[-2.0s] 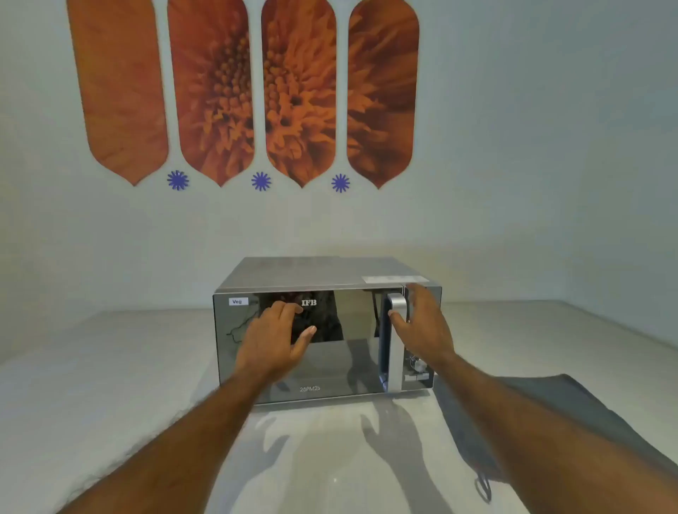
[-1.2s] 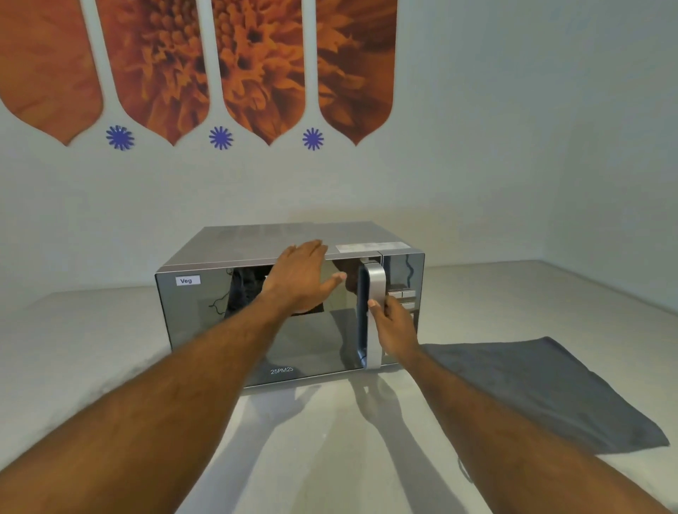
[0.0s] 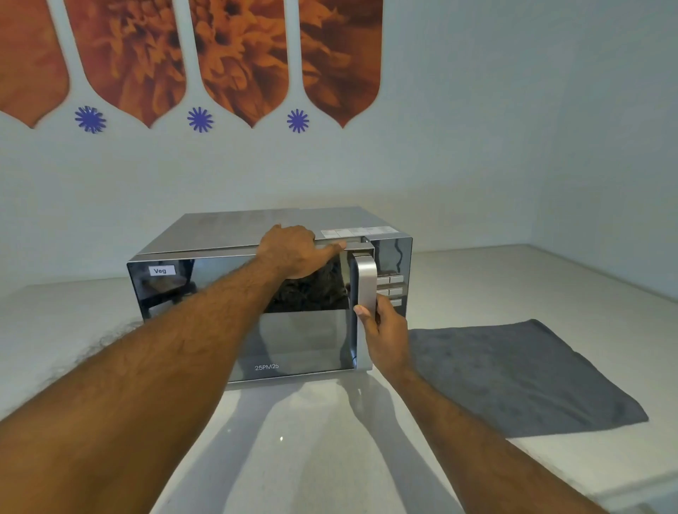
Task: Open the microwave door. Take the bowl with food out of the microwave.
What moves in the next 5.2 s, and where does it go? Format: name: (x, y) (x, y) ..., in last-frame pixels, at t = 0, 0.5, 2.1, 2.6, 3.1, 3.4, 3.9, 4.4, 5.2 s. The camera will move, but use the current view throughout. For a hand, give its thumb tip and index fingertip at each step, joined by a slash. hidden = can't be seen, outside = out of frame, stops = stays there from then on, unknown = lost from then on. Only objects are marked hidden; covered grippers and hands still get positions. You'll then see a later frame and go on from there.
microwave door: (257, 318) (253, 335) hidden (70, 414) stops
left hand: (343, 243)/(306, 253) (346, 258)/(327, 235) unknown
right hand: (356, 308)/(364, 304) (359, 334)/(364, 319) unknown

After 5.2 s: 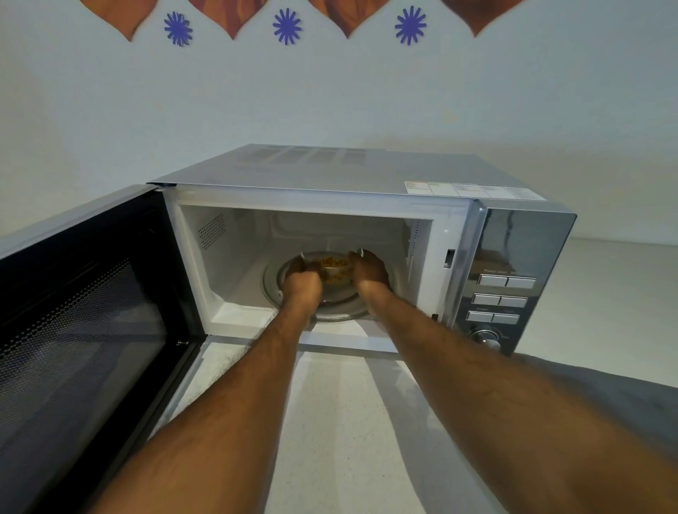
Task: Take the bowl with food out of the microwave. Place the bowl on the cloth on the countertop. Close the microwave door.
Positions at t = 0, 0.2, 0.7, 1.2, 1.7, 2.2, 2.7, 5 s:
microwave door: (79, 339) (79, 339) (79, 339) (79, 339) (79, 339) hidden hidden (253, 352)
glass bowl with food: (334, 267) (327, 261) (329, 313) (379, 423) (595, 468) outside outside outside
left hand: (312, 265)/(320, 267) (306, 266)/(316, 255) (305, 310)/(298, 291) (349, 431)/(344, 391) (562, 458)/(531, 407) outside/(672, 430) (628, 446)/(591, 405) unknown
right hand: (349, 251)/(350, 251) (345, 245)/(346, 244) (359, 302)/(345, 292) (419, 426)/(410, 402) (672, 499)/(629, 462) outside outside outside/(238, 426)

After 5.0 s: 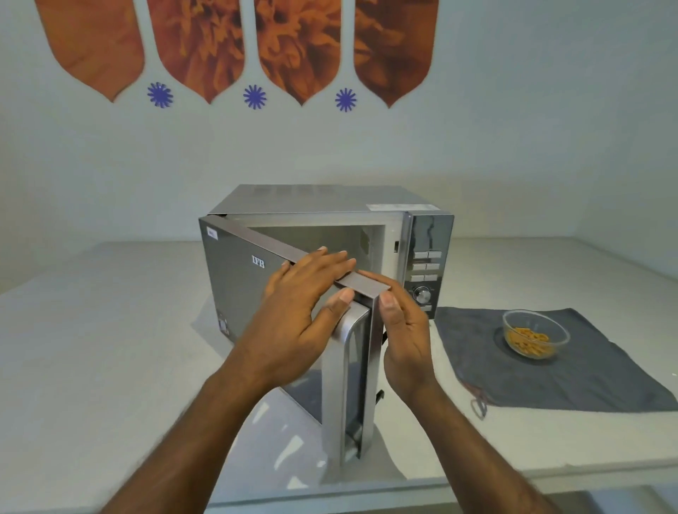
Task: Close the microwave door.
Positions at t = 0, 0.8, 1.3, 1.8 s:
microwave door: (281, 323) (300, 291) (301, 280) (297, 279)
left hand: (344, 288)/(356, 256) (361, 320)/(347, 275) (348, 319)/(344, 273) (342, 315)/(344, 270)
right hand: (373, 291)/(355, 273) (394, 301)/(408, 284) (396, 274)/(409, 264) (394, 266)/(407, 257)

